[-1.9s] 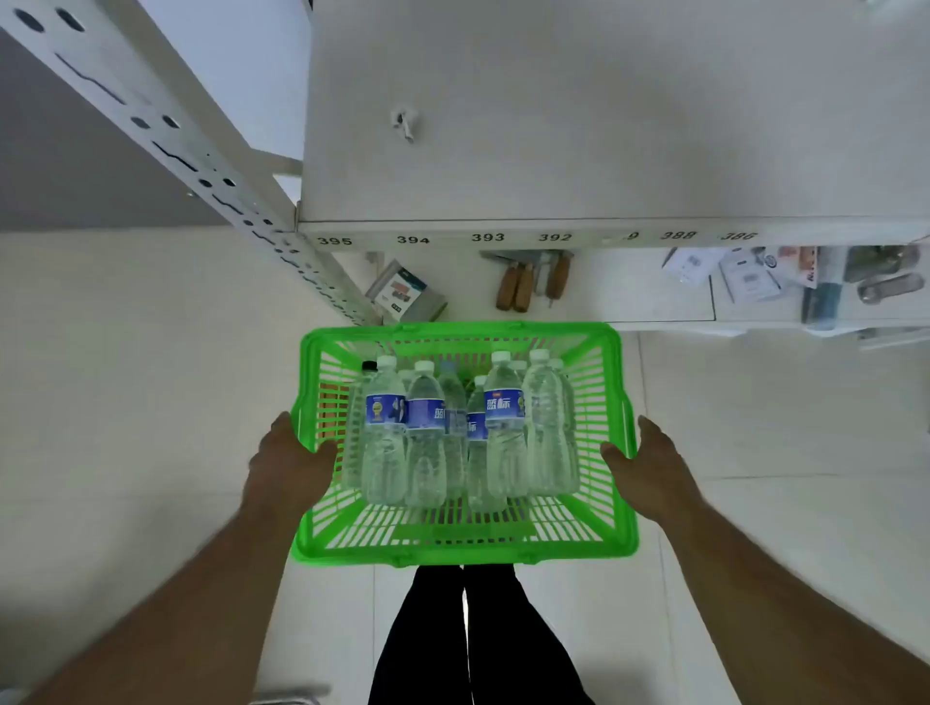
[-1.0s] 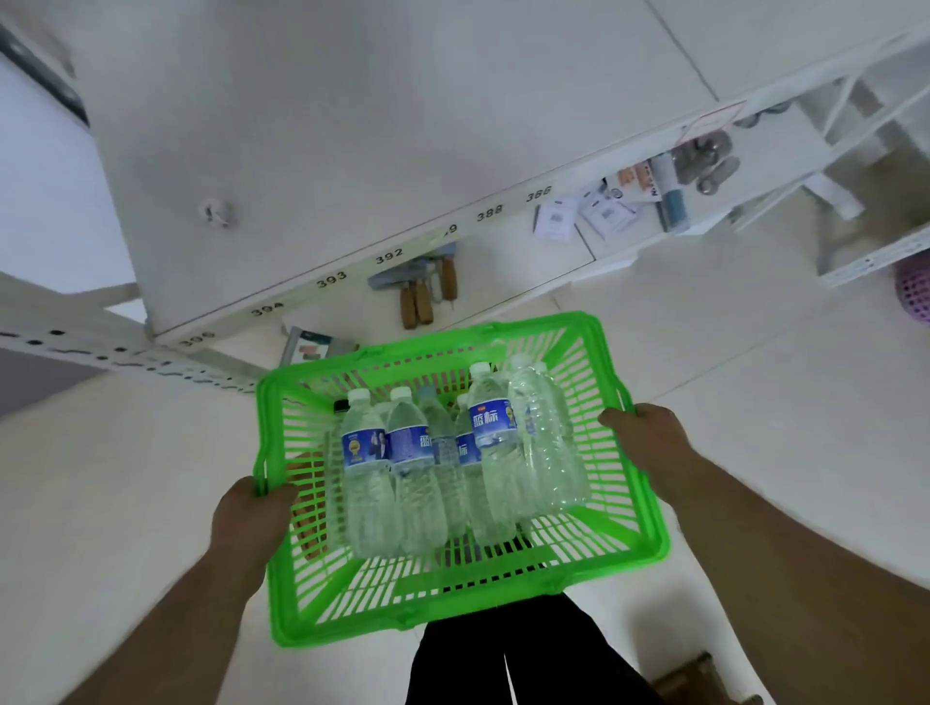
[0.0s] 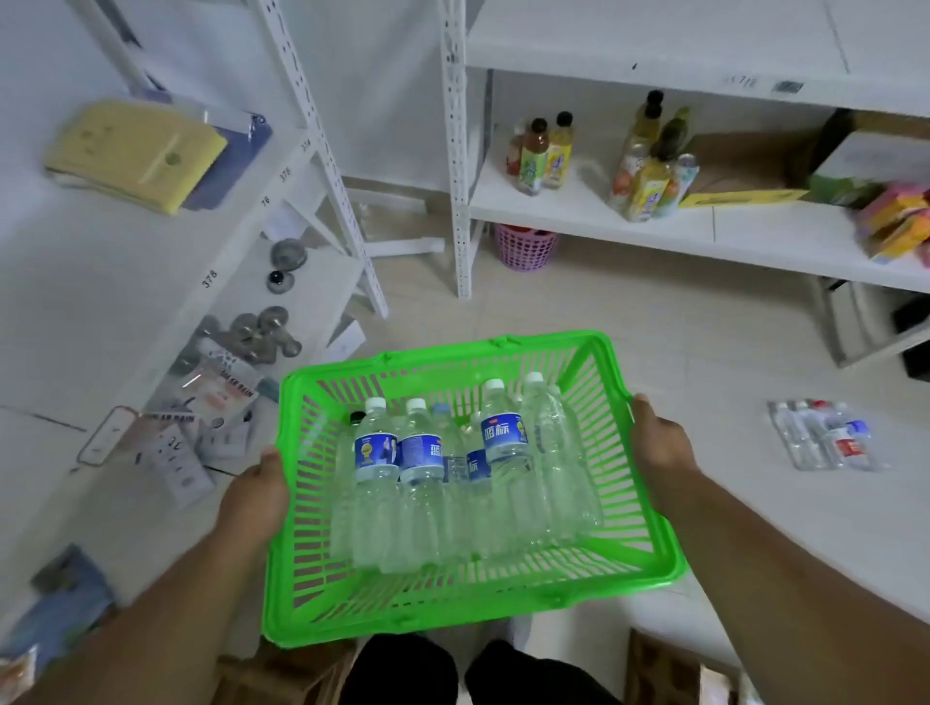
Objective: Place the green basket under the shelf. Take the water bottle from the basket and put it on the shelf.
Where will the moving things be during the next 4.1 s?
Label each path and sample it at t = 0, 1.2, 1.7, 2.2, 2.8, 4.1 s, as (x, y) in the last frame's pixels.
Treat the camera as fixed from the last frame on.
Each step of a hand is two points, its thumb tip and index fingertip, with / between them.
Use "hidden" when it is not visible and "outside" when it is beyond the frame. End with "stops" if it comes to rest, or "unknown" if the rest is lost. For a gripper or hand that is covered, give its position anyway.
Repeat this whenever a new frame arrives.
green plastic basket: (468, 488) (557, 309) (532, 332) stops
blue-label water bottle: (376, 483) (529, 259) (505, 303) (504, 294) (498, 304) (512, 113)
blue-label water bottle: (421, 481) (549, 266) (521, 307) (518, 299) (512, 307) (562, 79)
blue-label water bottle: (509, 456) (584, 298) (555, 330) (549, 320) (547, 314) hidden
unlabeled white-cap water bottle: (554, 455) (610, 296) (576, 333) (566, 318) (563, 312) hidden
blue-cap water bottle: (452, 471) (552, 297) (529, 323) (524, 321) (522, 323) hidden
blue-label water bottle: (481, 484) (567, 305) (540, 334) (536, 326) (533, 331) hidden
left hand: (264, 450)/(277, 482) (470, 257)/(465, 283) unknown
right hand: (641, 393)/(626, 439) (665, 280)/(651, 300) (617, 309)/(608, 325) (605, 307)/(602, 327) (514, 303)/(517, 314) (561, 106)/(563, 100)

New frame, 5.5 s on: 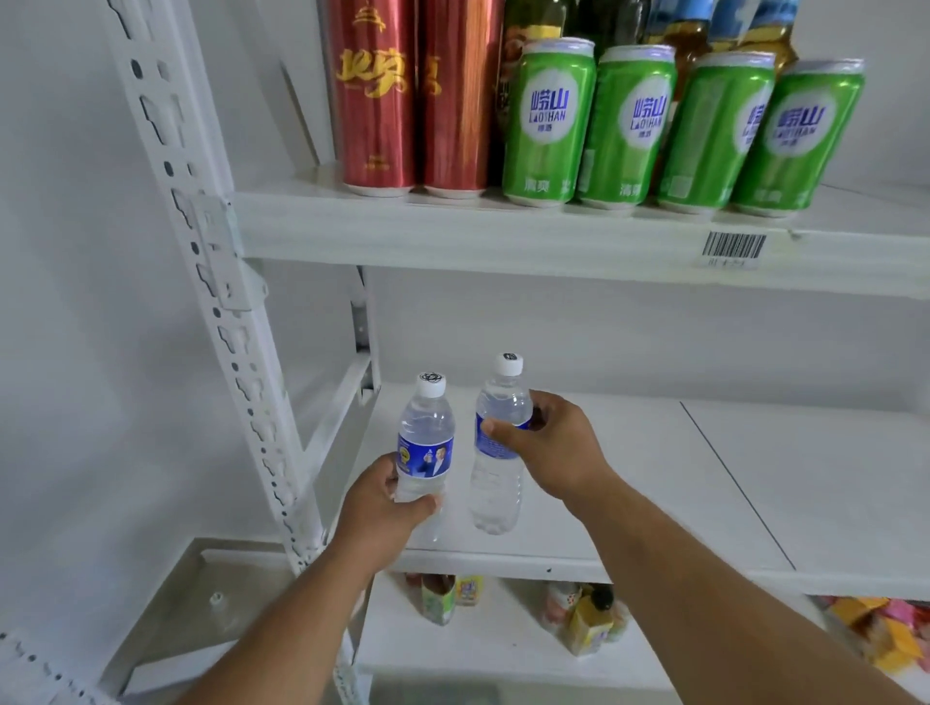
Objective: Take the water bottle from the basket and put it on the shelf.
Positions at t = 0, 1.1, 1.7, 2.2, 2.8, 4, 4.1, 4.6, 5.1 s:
blue-label water bottle: (424, 462) (412, 371) (414, 360) stops
blue-label water bottle: (501, 443) (452, 362) stops
left hand: (441, 494)/(423, 459) (423, 391)/(410, 374) (426, 388)/(404, 369) (426, 441)/(415, 401) (449, 613)/(434, 557) outside outside outside outside
right hand: (488, 424)/(494, 412) (447, 354)/(449, 361) (446, 360)/(454, 355) (452, 432)/(473, 400) (478, 610)/(498, 545) outside outside outside outside

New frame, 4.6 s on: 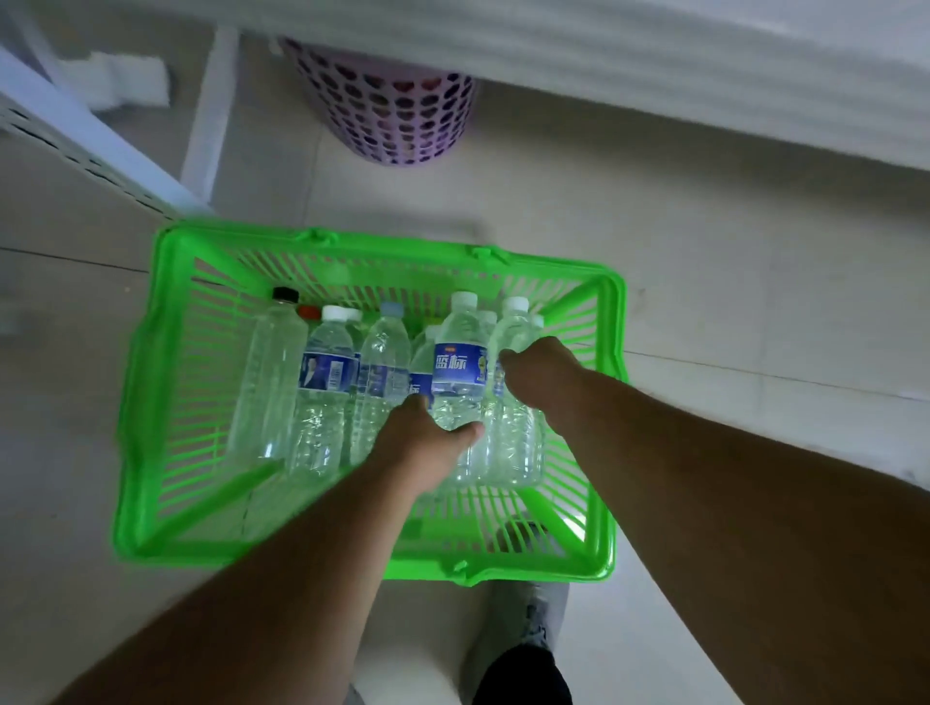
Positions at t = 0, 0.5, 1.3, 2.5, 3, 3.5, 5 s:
blue-label water bottle: (458, 384) (429, 397) hidden hidden hidden hidden hidden
left hand: (483, 421)/(425, 393) (456, 445)/(410, 440) unknown
right hand: (511, 358)/(521, 369) (496, 335)/(528, 346) unknown

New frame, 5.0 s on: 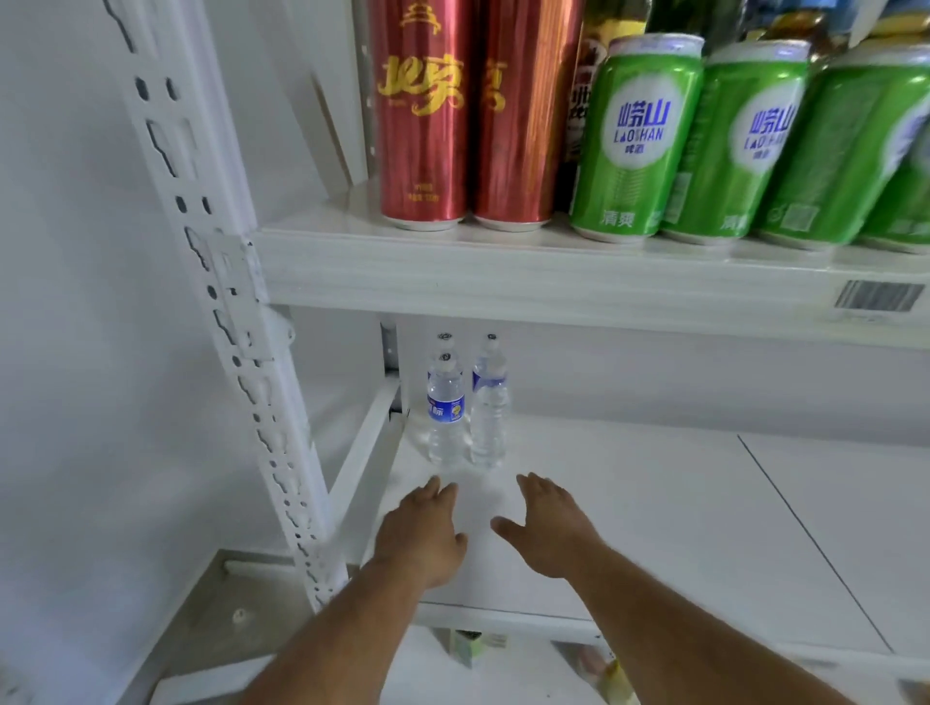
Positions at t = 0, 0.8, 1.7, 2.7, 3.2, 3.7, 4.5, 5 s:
left hand: (465, 527)/(452, 473) outside outside outside outside outside outside outside
right hand: (494, 514)/(524, 470) outside outside outside unknown

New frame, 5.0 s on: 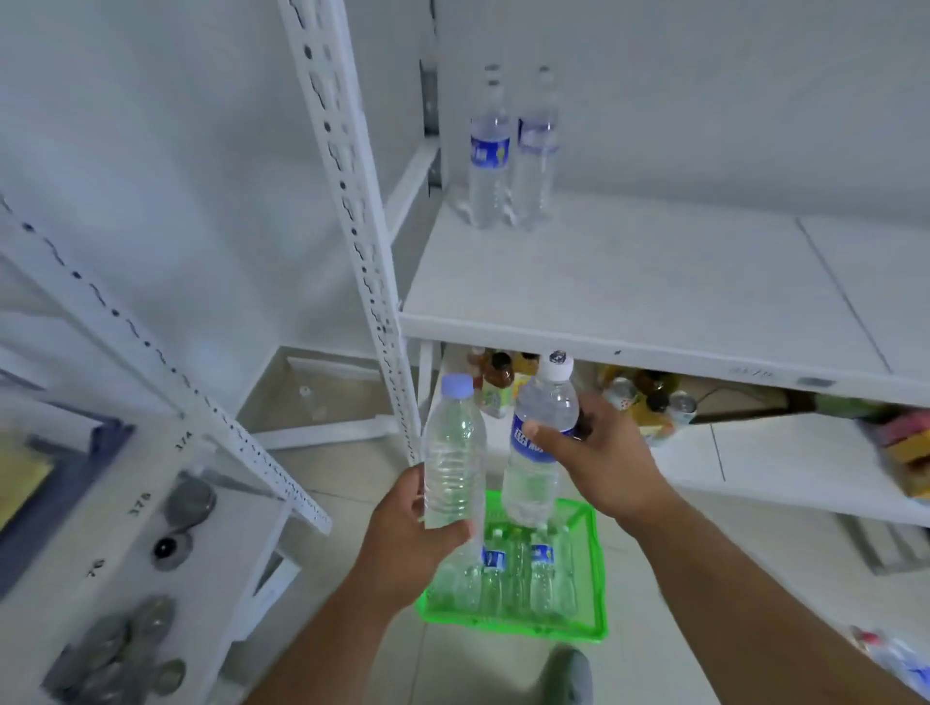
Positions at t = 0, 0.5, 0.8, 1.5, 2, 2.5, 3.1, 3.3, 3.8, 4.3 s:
blue-cap water bottle: (455, 472) (469, 407) (497, 342) (497, 264) (488, 220) (485, 208) (490, 196) stops
blue-label water bottle: (541, 440) (583, 372) (623, 300) (588, 224) (557, 194) (540, 193) (537, 187) (538, 193) stops
left hand: (470, 529)/(452, 471) (485, 496)/(465, 418) (520, 414)/(503, 350) (522, 305)/(506, 255) (505, 250)/(487, 217) (499, 228)/(485, 202) (499, 221)/(487, 190) (497, 224)/(485, 196) (502, 253)/(480, 219) (527, 290)/(519, 239)
right hand: (529, 427)/(534, 409) (572, 335)/(573, 325) (623, 257)/(625, 252) (586, 181)/(596, 167) (546, 157)/(557, 146) (532, 169)/(540, 158) (529, 163)/(539, 150) (530, 169)/(543, 157) (542, 206)/(572, 194) (557, 279)/(578, 242)

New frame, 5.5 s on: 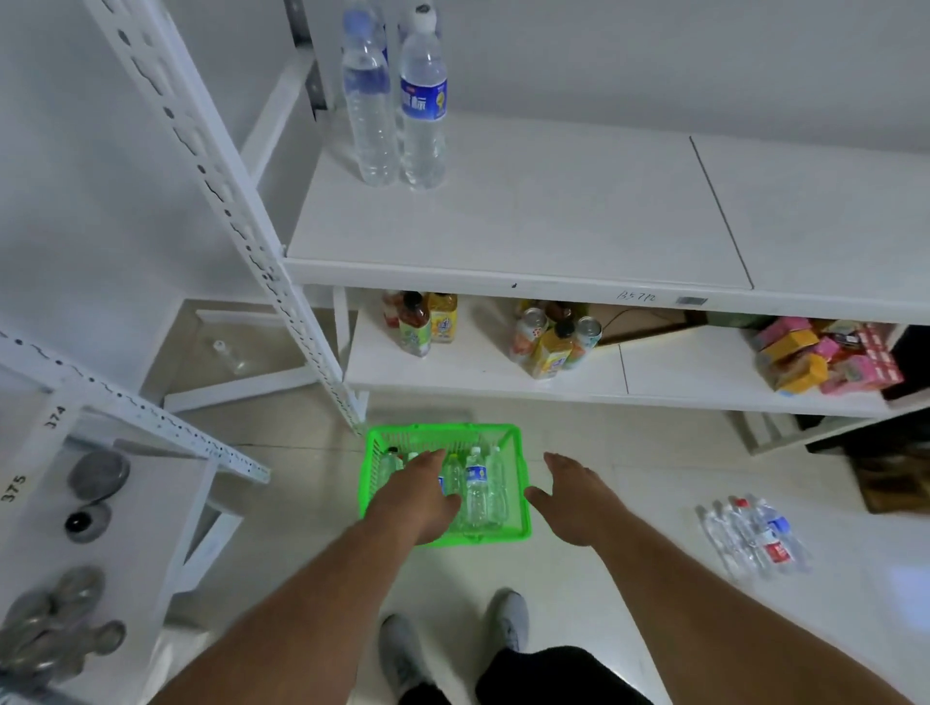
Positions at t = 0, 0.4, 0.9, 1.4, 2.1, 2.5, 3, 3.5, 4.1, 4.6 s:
blue-label water bottle: (475, 486) (475, 486) (475, 486) (475, 486) (461, 487) (438, 465) (400, 428) (381, 365) (433, 275) (383, 205)
unlabeled white-cap water bottle: (497, 484) (497, 484) (497, 484) (497, 484) (482, 489) (467, 459) (452, 403) (481, 322) (556, 209) (484, 148)
left hand: (460, 493)/(440, 444) (469, 494)/(443, 462) (476, 489)/(452, 474) (477, 491)/(459, 478) (469, 498)/(449, 495) (453, 478)/(441, 475) (410, 466)/(400, 441) (401, 426)/(385, 383) (464, 328)/(443, 291) (409, 244)/(388, 215)
right hand: (526, 484)/(548, 452) (522, 480)/(536, 456) (498, 459)/(510, 454) (493, 476)/(498, 473) (472, 469)/(481, 478) (457, 443)/(467, 446) (438, 388)/(445, 381) (455, 294)/(468, 266) (531, 168)/(534, 150) (464, 105)/(474, 94)

